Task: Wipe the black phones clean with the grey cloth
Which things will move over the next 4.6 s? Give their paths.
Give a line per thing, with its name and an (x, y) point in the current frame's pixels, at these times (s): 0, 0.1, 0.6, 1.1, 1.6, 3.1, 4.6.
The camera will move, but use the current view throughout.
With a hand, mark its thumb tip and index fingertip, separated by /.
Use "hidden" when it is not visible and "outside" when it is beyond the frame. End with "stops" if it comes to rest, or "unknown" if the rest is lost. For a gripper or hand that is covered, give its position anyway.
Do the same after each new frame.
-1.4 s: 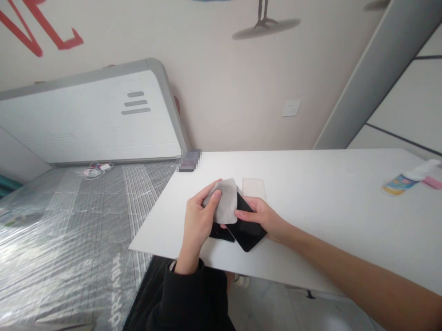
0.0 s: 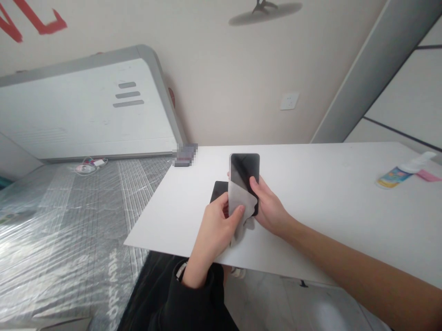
black-screened phone with lilac back: (244, 185) (241, 187) (239, 193) (241, 193) (253, 207) stops
grey cloth: (241, 206) (239, 210) (241, 214) (241, 214) (245, 217) (253, 225) (259, 221)
left hand: (245, 205)/(246, 201) (245, 204)/(242, 199) (249, 205)/(245, 206) (249, 203)/(244, 207) (254, 205)/(252, 211) (257, 207)/(251, 215) (255, 203)/(246, 218)
right hand: (248, 175)/(238, 170) (245, 179)/(234, 174) (241, 186)/(234, 193) (245, 180)/(225, 186) (250, 175)/(237, 170) (251, 181)/(235, 177) (257, 168)/(238, 176)

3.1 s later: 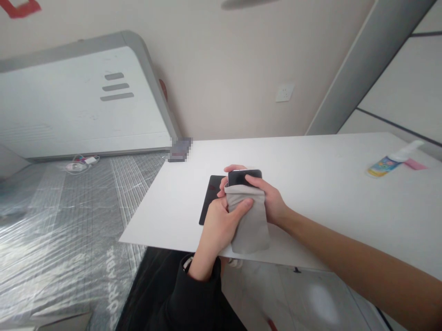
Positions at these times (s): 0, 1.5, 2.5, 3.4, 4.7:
black-screened phone with lilac back: (247, 201) (249, 200) (249, 208) (251, 196) (234, 187)
grey cloth: (248, 217) (253, 213) (247, 209) (250, 210) (213, 190)
left hand: (251, 199)/(245, 207) (249, 196)/(241, 210) (247, 196)/(242, 203) (257, 211)/(254, 215) (218, 183)/(218, 184)
right hand: (245, 174)/(229, 171) (251, 161)/(232, 169) (244, 169)/(224, 178) (254, 160)/(237, 164) (238, 171)/(239, 162)

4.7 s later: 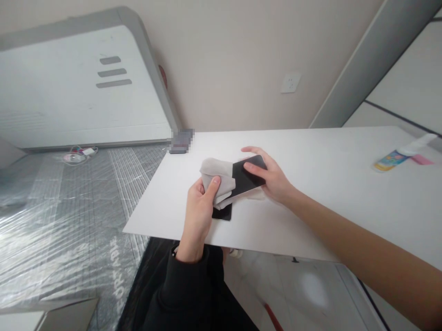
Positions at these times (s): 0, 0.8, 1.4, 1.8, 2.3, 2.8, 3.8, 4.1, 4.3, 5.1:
black-screened phone with lilac back: (239, 178) (241, 176) (242, 176) (239, 177) (239, 180) (243, 179) (231, 176) (215, 166) (211, 165) (229, 180)
grey cloth: (218, 181) (223, 186) (220, 182) (221, 187) (221, 189) (226, 191) (216, 184) (204, 184) (199, 183) (208, 177)
left hand: (223, 174)/(223, 176) (230, 178)/(231, 185) (227, 177)/(225, 173) (222, 174)/(222, 180) (222, 174)/(222, 179) (227, 175)/(227, 175) (215, 171)/(217, 176) (196, 169)/(200, 168) (191, 169)/(192, 167) (208, 169)/(212, 170)
right hand: (244, 163)/(244, 153) (245, 162)/(248, 162) (245, 164)/(248, 163) (243, 167)/(243, 164) (247, 167)/(248, 163) (253, 162)/(254, 162) (255, 157)/(246, 160) (269, 153)/(262, 155) (265, 157)/(273, 169) (234, 174)/(242, 175)

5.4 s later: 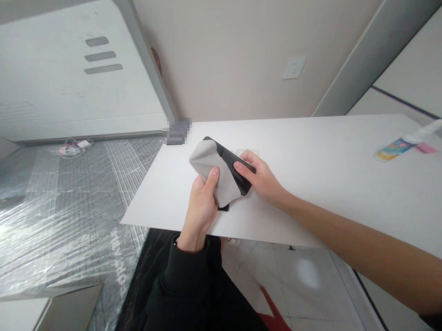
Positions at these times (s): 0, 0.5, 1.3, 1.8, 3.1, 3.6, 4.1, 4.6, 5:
black-screened phone with lilac back: (225, 167) (222, 175) (224, 167) (218, 176) (245, 185) (240, 178) (238, 173) (243, 181) (246, 181)
grey cloth: (215, 172) (209, 170) (214, 171) (206, 173) (242, 190) (240, 182) (236, 176) (242, 183) (248, 175)
left hand: (217, 163)/(220, 162) (214, 164)/(213, 167) (216, 166)/(218, 164) (209, 164)/(205, 162) (249, 184)/(247, 182) (242, 185)/(238, 185) (239, 183)/(234, 174) (246, 188)/(245, 191) (257, 199)/(243, 163)
right hand: (231, 162)/(240, 169) (225, 174)/(236, 181) (231, 166)/(238, 176) (224, 178)/(234, 183) (236, 165)/(233, 147) (242, 151)/(236, 144) (245, 147)/(247, 155) (243, 151)/(240, 146) (247, 149)/(245, 145)

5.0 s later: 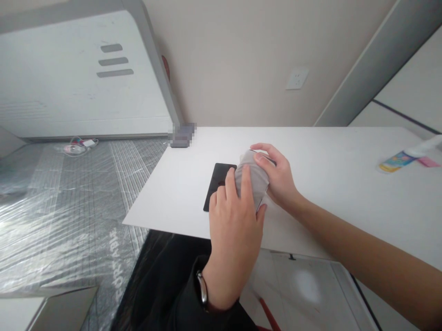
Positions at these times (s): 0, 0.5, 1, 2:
black-screened phone with lilac back: (250, 187) (215, 172) (213, 170) (238, 183)
grey cloth: (251, 181) (214, 165) (233, 185) (239, 188)
left hand: (260, 206)/(247, 169) (224, 183)/(203, 154) (210, 170)/(225, 163) (231, 175)/(236, 158)
right hand: (252, 155)/(250, 152) (253, 154)/(261, 154) (250, 161)/(255, 165) (230, 192)/(221, 155)

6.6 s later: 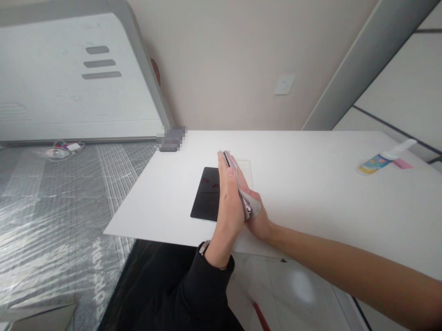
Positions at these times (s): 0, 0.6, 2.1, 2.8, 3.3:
grey cloth: (244, 192) (238, 195) (236, 189) (234, 188) (242, 188)
left hand: (227, 171)/(222, 150) (225, 166)/(221, 149) (225, 176)/(229, 157) (227, 173)/(220, 152) (243, 183)/(226, 158)
right hand: (236, 182)/(228, 156) (236, 188)/(226, 156) (237, 188)/(227, 154) (235, 196)/(226, 157) (241, 178)/(228, 156)

